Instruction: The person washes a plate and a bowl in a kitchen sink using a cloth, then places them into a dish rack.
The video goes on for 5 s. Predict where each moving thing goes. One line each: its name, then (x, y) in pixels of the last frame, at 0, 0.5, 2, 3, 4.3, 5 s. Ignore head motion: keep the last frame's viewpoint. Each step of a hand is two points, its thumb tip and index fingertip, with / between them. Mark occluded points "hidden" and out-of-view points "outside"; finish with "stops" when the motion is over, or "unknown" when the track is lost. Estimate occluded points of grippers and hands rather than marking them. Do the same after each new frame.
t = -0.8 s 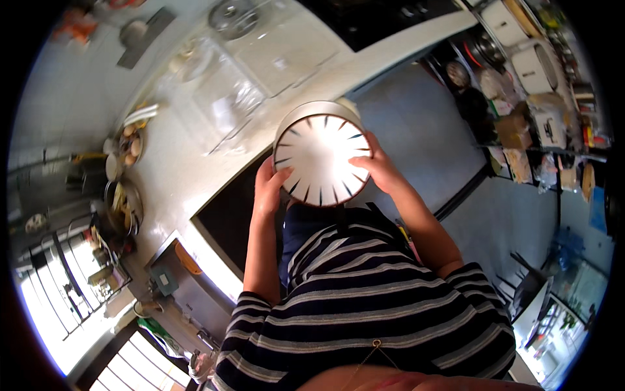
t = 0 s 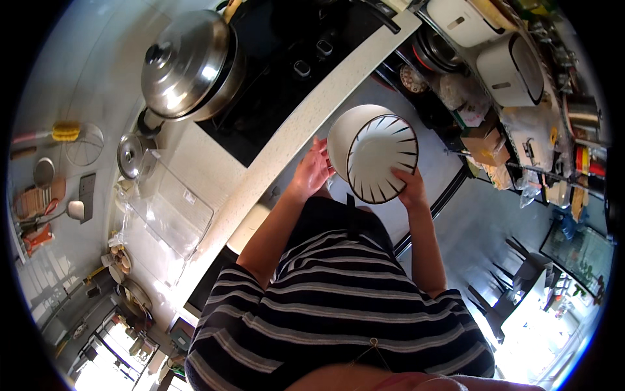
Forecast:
white bowl with dark radial stripes: (382, 158) (411, 110) (410, 116) (391, 73) (376, 71) (376, 71)
white plate: (348, 133) (370, 110) (376, 132) (374, 131) (350, 148) (323, 152)
left hand: (315, 139)/(340, 139) (327, 118)/(320, 109) (384, 144)/(378, 135) (365, 148)/(355, 139) (347, 169)/(338, 172) (330, 157)/(332, 154)
right hand: (394, 170)/(395, 153) (427, 123)/(420, 110) (428, 121)/(415, 112) (404, 82)/(400, 81) (365, 143)/(351, 126) (317, 158)/(310, 132)

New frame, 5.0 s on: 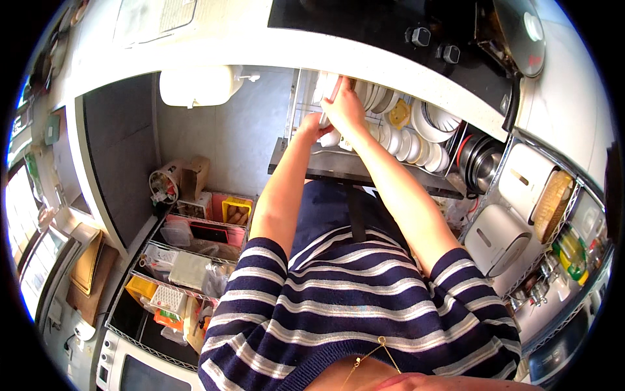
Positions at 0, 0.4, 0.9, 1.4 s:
left hand: (328, 110)/(332, 110) (322, 102)/(329, 102) (331, 103)/(331, 104) (338, 95)/(346, 87)
right hand: (325, 98)/(349, 77) (330, 87)/(348, 77) (365, 137)/(367, 123) (375, 100)/(369, 95)

